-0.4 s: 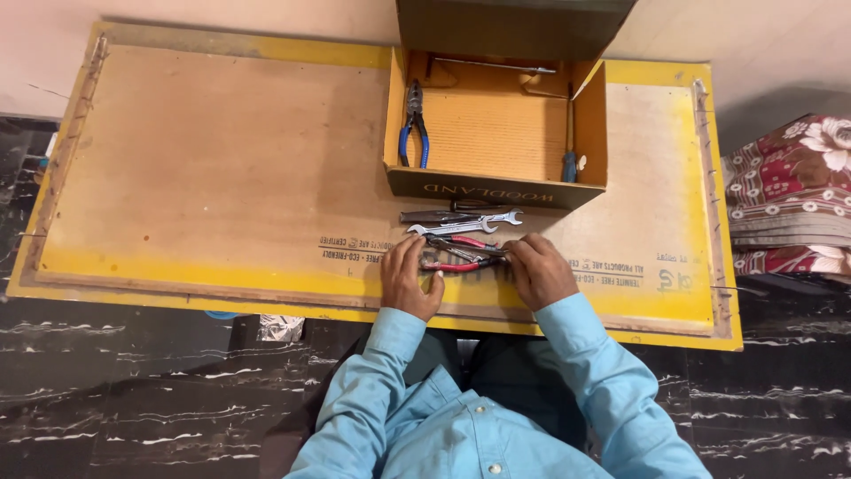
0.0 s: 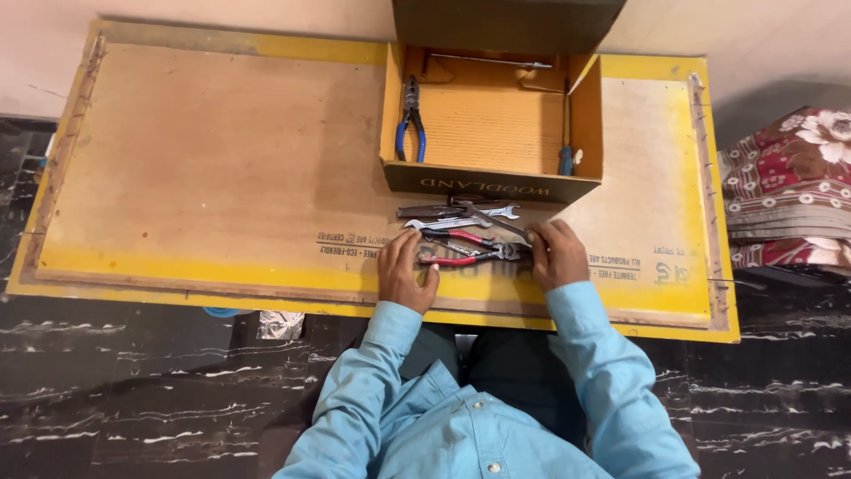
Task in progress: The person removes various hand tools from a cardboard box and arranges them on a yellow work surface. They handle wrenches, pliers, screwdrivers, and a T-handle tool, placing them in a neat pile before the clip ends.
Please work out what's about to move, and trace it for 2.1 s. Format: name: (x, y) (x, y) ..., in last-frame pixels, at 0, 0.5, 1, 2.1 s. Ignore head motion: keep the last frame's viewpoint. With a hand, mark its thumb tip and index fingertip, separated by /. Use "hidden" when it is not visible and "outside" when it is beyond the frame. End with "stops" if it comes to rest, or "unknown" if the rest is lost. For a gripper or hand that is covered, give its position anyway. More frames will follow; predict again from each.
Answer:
red-handled pliers: (475, 249) (467, 248) (476, 231) (481, 234)
thin dark metal file: (497, 221) (480, 223) hidden hidden
left hand: (431, 268)/(417, 234) (436, 267)/(417, 233) (435, 266)/(408, 229) (428, 249)/(416, 233)
right hand: (533, 235)/(530, 228) (487, 270)/(495, 238) (499, 252)/(496, 222) (467, 271)/(471, 254)

